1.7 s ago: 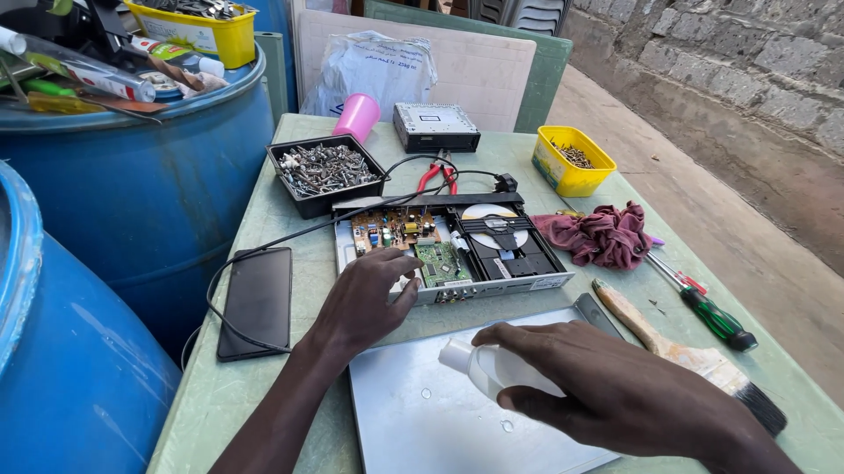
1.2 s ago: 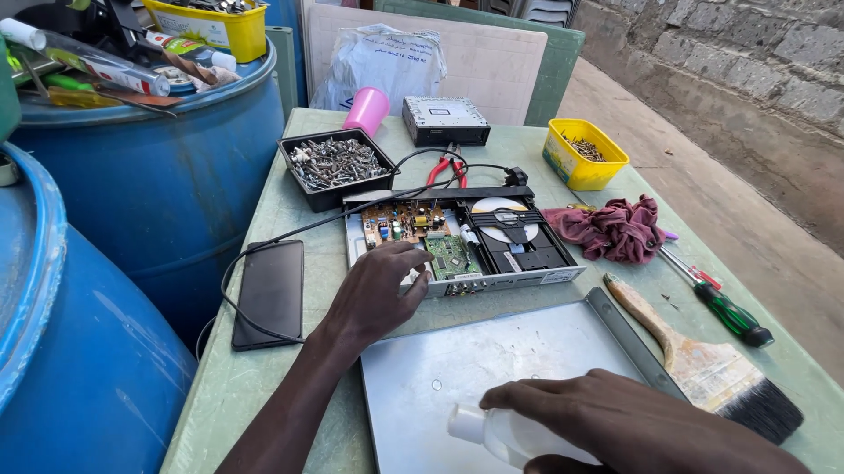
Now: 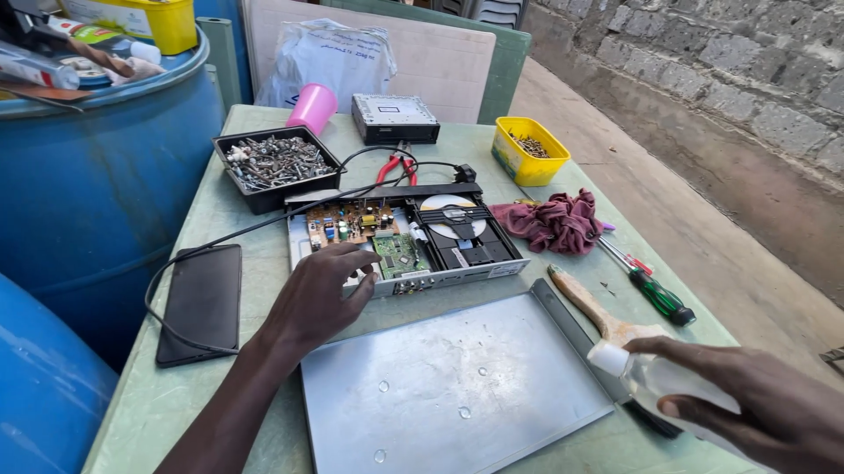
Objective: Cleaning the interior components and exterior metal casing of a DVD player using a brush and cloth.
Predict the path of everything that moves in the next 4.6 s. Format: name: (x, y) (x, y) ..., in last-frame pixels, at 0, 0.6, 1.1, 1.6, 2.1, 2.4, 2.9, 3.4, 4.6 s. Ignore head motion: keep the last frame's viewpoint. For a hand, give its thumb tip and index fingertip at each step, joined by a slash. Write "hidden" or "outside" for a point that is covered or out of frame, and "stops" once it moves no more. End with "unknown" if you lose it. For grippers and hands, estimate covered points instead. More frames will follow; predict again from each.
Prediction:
clear plastic bottle with white cap: (673, 387) (616, 345) (622, 259) (492, 143) stops
maroon cloth: (554, 221) (554, 221) (554, 221) (554, 221) (554, 221) (543, 218) (693, 78) (818, 350) (646, 421)
left hand: (374, 277)/(381, 259) (372, 277)/(379, 260) (375, 276)/(381, 261) (374, 286)/(378, 267) (372, 290)/(376, 273) (366, 293)/(372, 275) (364, 280)/(373, 261) (381, 246)/(391, 222) (321, 394)/(318, 356)
right hand: (659, 400)/(621, 350) (593, 350)/(575, 306) (605, 245)/(604, 204) (486, 135)/(501, 124) (542, 155)/(557, 130) (567, 217)/(575, 226) (750, 50)/(745, 31) (765, 270)/(730, 270) (611, 418)/(633, 367)

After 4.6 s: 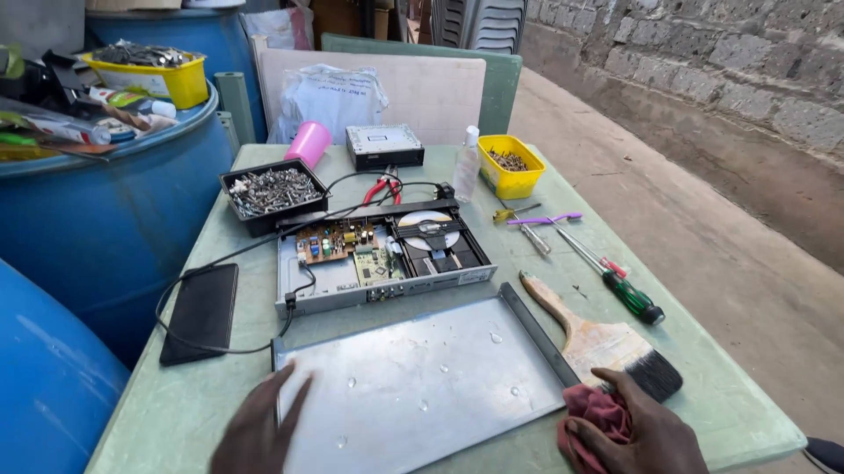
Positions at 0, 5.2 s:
maroon cloth: (596, 419) (609, 361)
left hand: (300, 398)/(300, 365) (341, 168)/(276, 111)
right hand: (573, 420)/(597, 370) (622, 397)/(606, 372)

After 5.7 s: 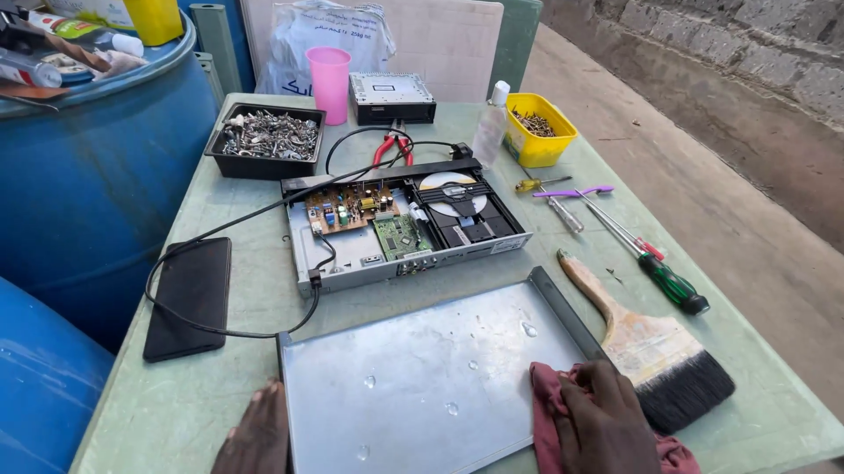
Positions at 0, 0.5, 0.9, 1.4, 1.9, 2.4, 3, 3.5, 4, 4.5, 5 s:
maroon cloth: (561, 411) (537, 411) (530, 413) (532, 402) (525, 379) (528, 370) (467, 411) (457, 418) (465, 420) (499, 470) (435, 461)
silver metal DVD player cover: (429, 382) (434, 378) (434, 381) (435, 381) (425, 358) (417, 353) (438, 342) (438, 343) (441, 347) (445, 341) (444, 337)
left hand: (275, 438)/(276, 385) (294, 432)/(289, 387) (288, 427)/(287, 385) (292, 434)/(288, 384) (391, 471)/(280, 360) (386, 455)/(281, 360) (391, 464)/(275, 363) (390, 456)/(272, 372) (380, 455)/(275, 369) (397, 466)/(279, 370) outside/(279, 375)
right hand: (556, 413)/(556, 387) (472, 400)/(474, 387) (451, 401)/(447, 376) (458, 338)/(457, 359) (474, 297)/(476, 315) (488, 292)/(492, 300) (382, 326)/(378, 334) (384, 339)/(389, 359) (362, 422)/(356, 431) (366, 452)/(398, 449) (324, 436)/(315, 441)

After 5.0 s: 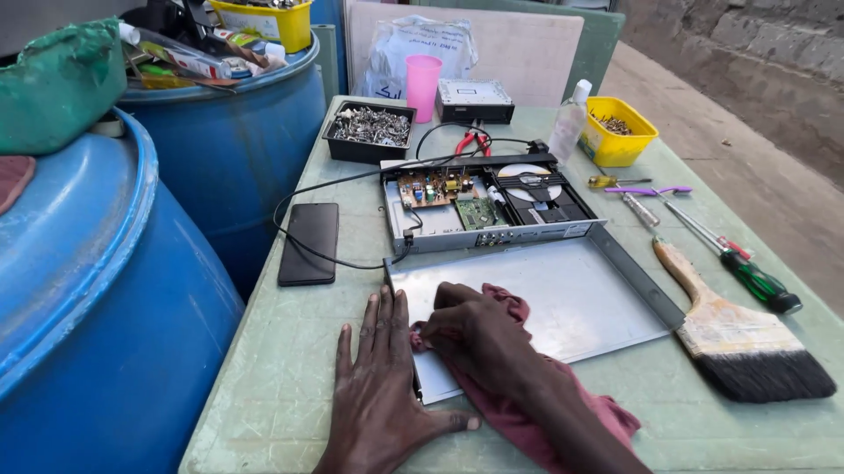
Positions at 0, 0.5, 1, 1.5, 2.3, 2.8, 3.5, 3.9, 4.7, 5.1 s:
maroon cloth: (521, 382) (498, 320) (565, 326) (591, 358) (636, 337) (553, 294) (650, 305) (661, 310) (558, 366) (646, 371)
silver metal DVD player cover: (521, 305) (521, 308) (515, 307) (512, 312) (508, 308) (506, 307) (507, 310) (507, 311) (512, 310) (505, 314)
left hand: (482, 421)/(398, 292) (478, 406)/(393, 294) (471, 394)/(392, 292) (469, 395)/(391, 295) (468, 396)/(392, 294) (462, 394)/(391, 294) (470, 387)/(394, 291) (467, 389)/(395, 292) stops
right hand: (426, 349)/(420, 352) (405, 280)/(392, 282) (484, 272)/(477, 276) (497, 298)/(484, 302) (535, 286)/(535, 292) (447, 300)/(440, 291) (565, 260)/(554, 254) (588, 268)/(584, 281) (422, 353)/(442, 346) (509, 312)/(505, 312)

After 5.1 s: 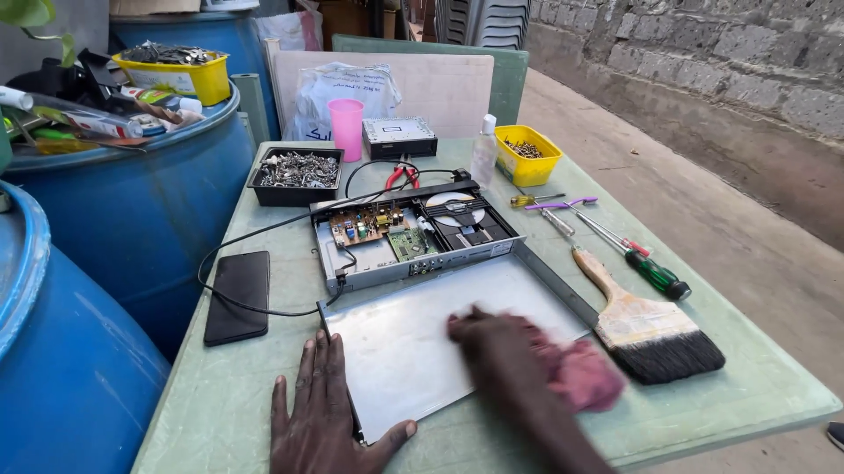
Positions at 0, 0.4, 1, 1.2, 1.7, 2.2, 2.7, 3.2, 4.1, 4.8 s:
maroon cloth: (574, 369) (532, 337) (463, 356) (489, 366) (493, 368) (618, 364) (630, 389) (587, 408) (657, 390) (613, 340)
left hand: (415, 419)/(330, 332) (418, 421)/(330, 334) (416, 421)/(328, 336) (419, 420)/(329, 335) (408, 417)/(323, 339) (421, 416)/(340, 335) (418, 415)/(340, 332) (421, 438)/(338, 336) (415, 413)/(351, 339) (424, 420)/(342, 336)
right hand: (448, 333)/(445, 334) (423, 291)/(423, 301) (339, 331)/(342, 344) (365, 375)/(359, 392) (362, 383)/(373, 397) (498, 358)/(516, 356) (501, 356)/(493, 373) (449, 404)/(436, 398) (561, 323)/(551, 325) (541, 283)/(540, 291)

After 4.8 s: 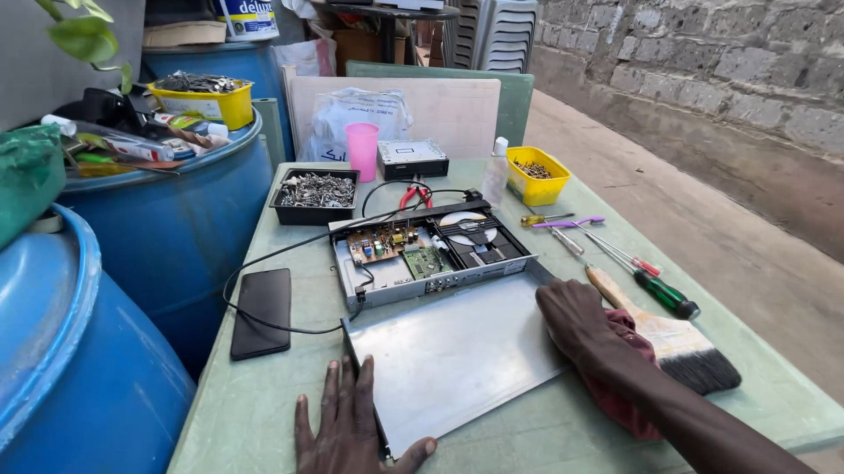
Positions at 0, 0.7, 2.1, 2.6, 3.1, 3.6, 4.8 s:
maroon cloth: (626, 362) (620, 374) (628, 400) (622, 397) (649, 433) (644, 443) (547, 451)
silver metal DVD player cover: (464, 353) (454, 370) (456, 370) (455, 368) (458, 362) (458, 362) (465, 359)
left hand: (441, 441)/(363, 355) (554, 357)/(529, 314) (560, 361)/(537, 320) (559, 360)/(537, 322) (560, 361)/(538, 320) (556, 358)/(539, 320) (424, 468)/(361, 379)
right hand: (553, 304)/(553, 312) (534, 285)/(541, 289) (546, 310)/(547, 321) (540, 307)/(540, 316) (607, 368)/(577, 348) (585, 394)/(565, 389) (516, 403)/(526, 406)

